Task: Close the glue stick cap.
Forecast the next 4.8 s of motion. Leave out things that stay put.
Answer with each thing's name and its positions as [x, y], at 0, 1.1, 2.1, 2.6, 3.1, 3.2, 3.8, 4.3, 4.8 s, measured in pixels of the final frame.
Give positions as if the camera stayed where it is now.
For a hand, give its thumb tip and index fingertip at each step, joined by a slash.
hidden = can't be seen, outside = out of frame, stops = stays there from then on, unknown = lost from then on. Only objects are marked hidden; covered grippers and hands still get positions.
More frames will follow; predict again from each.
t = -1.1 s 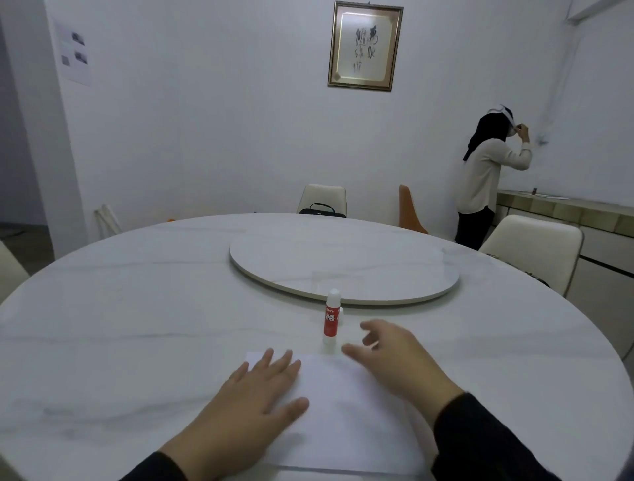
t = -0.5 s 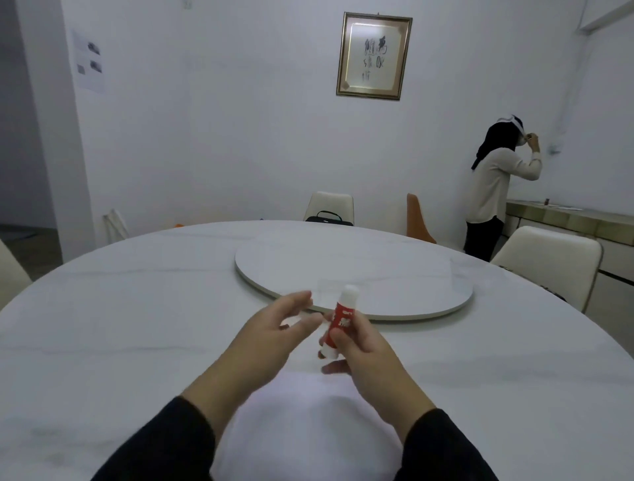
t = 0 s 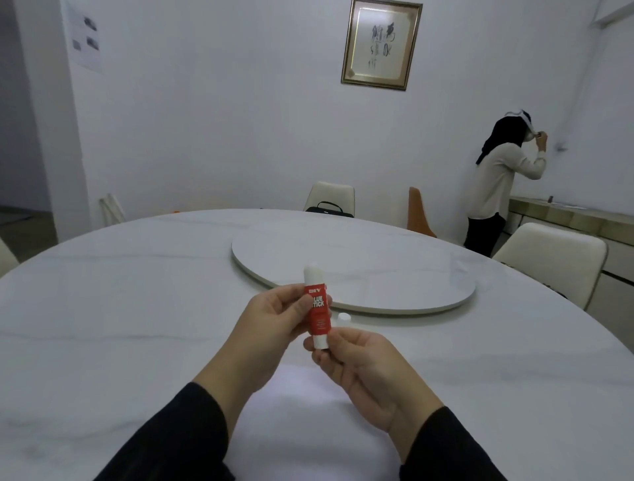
red and white glue stick: [318, 309] [311, 310] [315, 314] [321, 322] [314, 325] [315, 323] [328, 337] [328, 335] [319, 333]
small white glue stick cap: [344, 319] [344, 319] [344, 319] [344, 319] [339, 308] [338, 305] [332, 291] [332, 295] [325, 298]
left hand: [314, 297]/[326, 290] [303, 295]/[306, 289] [309, 301]/[309, 294] [314, 308]/[312, 300] [307, 311]/[312, 305] [309, 309]/[316, 304] [321, 317]/[334, 312] [323, 315]/[336, 310] [317, 316]/[330, 311]
right hand: [319, 338]/[308, 339] [310, 346]/[321, 323] [302, 351]/[314, 339] [299, 351]/[332, 322] [349, 330]/[339, 309] [349, 330]/[345, 318] [331, 293]/[328, 283] [327, 298]/[323, 286] [329, 290]/[319, 284]

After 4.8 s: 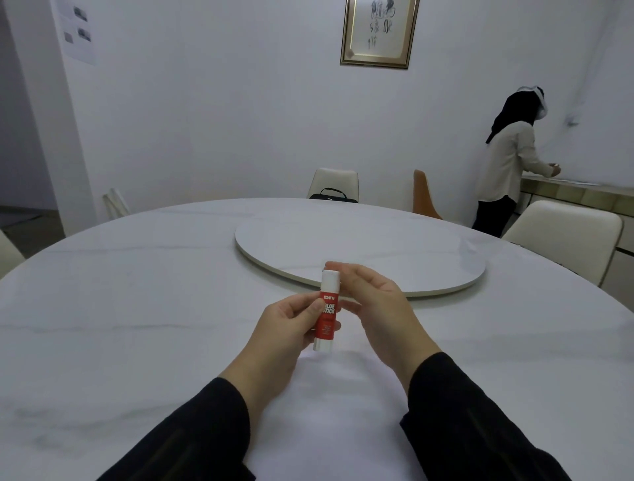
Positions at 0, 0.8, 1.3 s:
right hand: [334, 272]/[324, 267] [333, 279]/[333, 276] [318, 277]/[328, 275]

